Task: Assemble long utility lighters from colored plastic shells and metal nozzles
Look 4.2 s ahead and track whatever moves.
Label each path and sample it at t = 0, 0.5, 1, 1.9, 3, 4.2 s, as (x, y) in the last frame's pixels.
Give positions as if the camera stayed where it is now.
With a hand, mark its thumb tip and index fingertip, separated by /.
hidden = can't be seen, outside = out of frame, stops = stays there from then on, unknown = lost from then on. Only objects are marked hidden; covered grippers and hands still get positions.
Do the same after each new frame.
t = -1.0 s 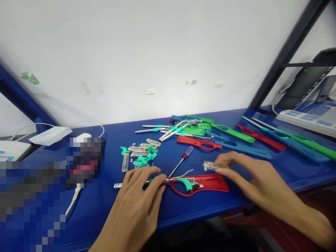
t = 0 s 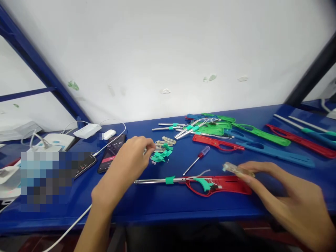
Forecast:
clear plastic gas tank: (235, 170) (234, 170) (235, 173) (232, 175) (237, 178) (244, 181)
left hand: (155, 149)/(159, 153) (152, 158)/(153, 167) (172, 148)/(168, 154) (212, 165)/(224, 174) (215, 172)/(223, 174) (220, 178)/(211, 189)
right hand: (241, 177)/(240, 172) (241, 178)/(239, 172) (241, 176)/(241, 175) (240, 175)/(236, 175) (246, 172)/(236, 171) (249, 169)/(239, 172)

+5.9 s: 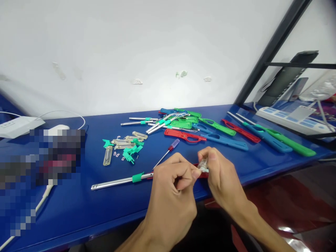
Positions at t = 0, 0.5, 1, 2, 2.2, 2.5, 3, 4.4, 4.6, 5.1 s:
red lighter shell with metal nozzle and green trigger: (202, 175) (178, 175) (179, 176) stops
clear plastic gas tank: (203, 165) (199, 170) (189, 170) (194, 167) (193, 168) stops
left hand: (196, 170)/(175, 191) (168, 159)/(172, 164) (173, 166)/(175, 174) (174, 165)/(179, 173) (175, 164)/(179, 173) (174, 164)/(179, 173) (173, 165)/(178, 174) (174, 166)/(180, 174) (173, 166)/(179, 174) (172, 165)/(178, 173)
right hand: (210, 150)/(200, 164) (204, 152)/(206, 172) (192, 156)/(204, 175) (195, 155)/(205, 178) (195, 154)/(205, 178) (194, 154)/(205, 178) (195, 155)/(205, 178) (195, 154)/(208, 175) (194, 155)/(206, 176) (191, 156)/(202, 175)

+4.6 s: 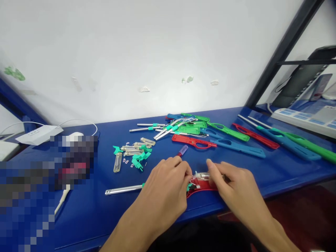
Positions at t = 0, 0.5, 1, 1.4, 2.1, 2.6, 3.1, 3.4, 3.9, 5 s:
red lighter shell with metal nozzle and green trigger: (192, 188) (191, 187) (191, 187) (192, 186) (193, 187) (193, 187) (200, 186) (189, 186) (188, 186) (192, 187)
left hand: (183, 174)/(190, 183) (181, 174)/(189, 183) (183, 173)/(188, 182) (184, 173)/(188, 184) (182, 173)/(187, 182) (182, 171)/(187, 179) (178, 181)/(188, 182) (163, 169)/(179, 167) (174, 184)/(178, 186) (164, 191)/(180, 186)
right hand: (205, 163)/(219, 186) (202, 164)/(214, 185) (202, 164)/(216, 186) (202, 166)/(206, 181) (203, 167)/(205, 181) (204, 166)/(207, 180) (203, 168)/(204, 180) (203, 165)/(213, 184) (204, 167)/(209, 180) (202, 165)/(213, 178)

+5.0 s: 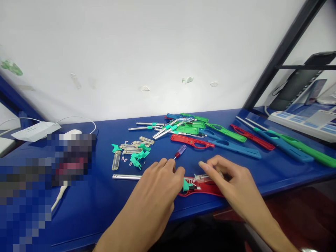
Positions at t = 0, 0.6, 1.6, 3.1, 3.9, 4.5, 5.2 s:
red lighter shell with metal nozzle and green trigger: (190, 186) (179, 180) (180, 181) (187, 183) stops
clear plastic gas tank: (204, 178) (195, 173) (195, 172) (196, 177) stops
left hand: (162, 189)/(178, 185) (151, 182)/(167, 181) (153, 186)/(179, 170) (179, 183)/(181, 183) (173, 180)/(179, 185) (175, 186)/(179, 192) (170, 185)/(185, 183)
right hand: (200, 164)/(211, 178) (198, 171)/(202, 171) (201, 166)/(202, 171) (206, 177)/(196, 174) (208, 178)/(195, 178) stops

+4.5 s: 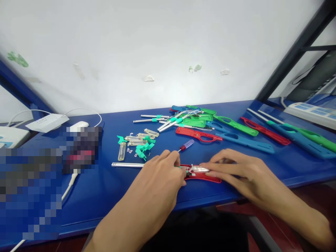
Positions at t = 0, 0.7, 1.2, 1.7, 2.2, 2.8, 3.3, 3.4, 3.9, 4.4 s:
red lighter shell with metal nozzle and green trigger: (190, 173) (191, 175) (190, 173) (189, 173) (191, 173) (190, 173) (187, 173) (187, 173) (184, 172) (181, 173)
left hand: (179, 178)/(184, 184) (175, 177)/(190, 175) (178, 176)/(186, 175) (177, 177)/(185, 179) (175, 177)/(186, 184) (177, 177)/(186, 181) (181, 178)/(185, 176) (182, 177)/(187, 176) (179, 178)/(183, 170) (154, 165)/(158, 168)
right hand: (216, 171)/(199, 169) (214, 170)/(198, 169) (215, 169)/(197, 169) (213, 171)/(195, 169) (212, 171)/(195, 167) (210, 194)/(193, 174) (212, 191)/(192, 172) (214, 188)/(192, 172) (226, 185)/(192, 172) (211, 181)/(190, 169)

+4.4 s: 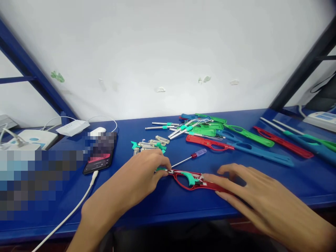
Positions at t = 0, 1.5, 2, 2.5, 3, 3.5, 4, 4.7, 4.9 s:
red lighter shell with metal nozzle and green trigger: (194, 181) (210, 184) (214, 181) (214, 179) (197, 180) (194, 179) (194, 181) stops
clear plastic gas tank: (211, 178) (222, 178) (224, 178) (224, 177) (217, 179) (211, 175) (207, 176) stops
left hand: (166, 170)/(170, 174) (192, 175)/(196, 181) (204, 177)/(200, 185) (200, 176)/(200, 183) (184, 170)/(191, 173) (160, 176)/(167, 172) (155, 179)/(170, 176) (155, 180)/(170, 179) (156, 180)/(170, 179)
right hand: (225, 190)/(203, 176) (224, 190)/(204, 181) (224, 191)/(205, 179) (223, 191)/(207, 181) (225, 191)/(202, 182) (223, 188)/(201, 181) (220, 187)/(203, 180) (217, 189)/(202, 173) (207, 192)/(189, 174)

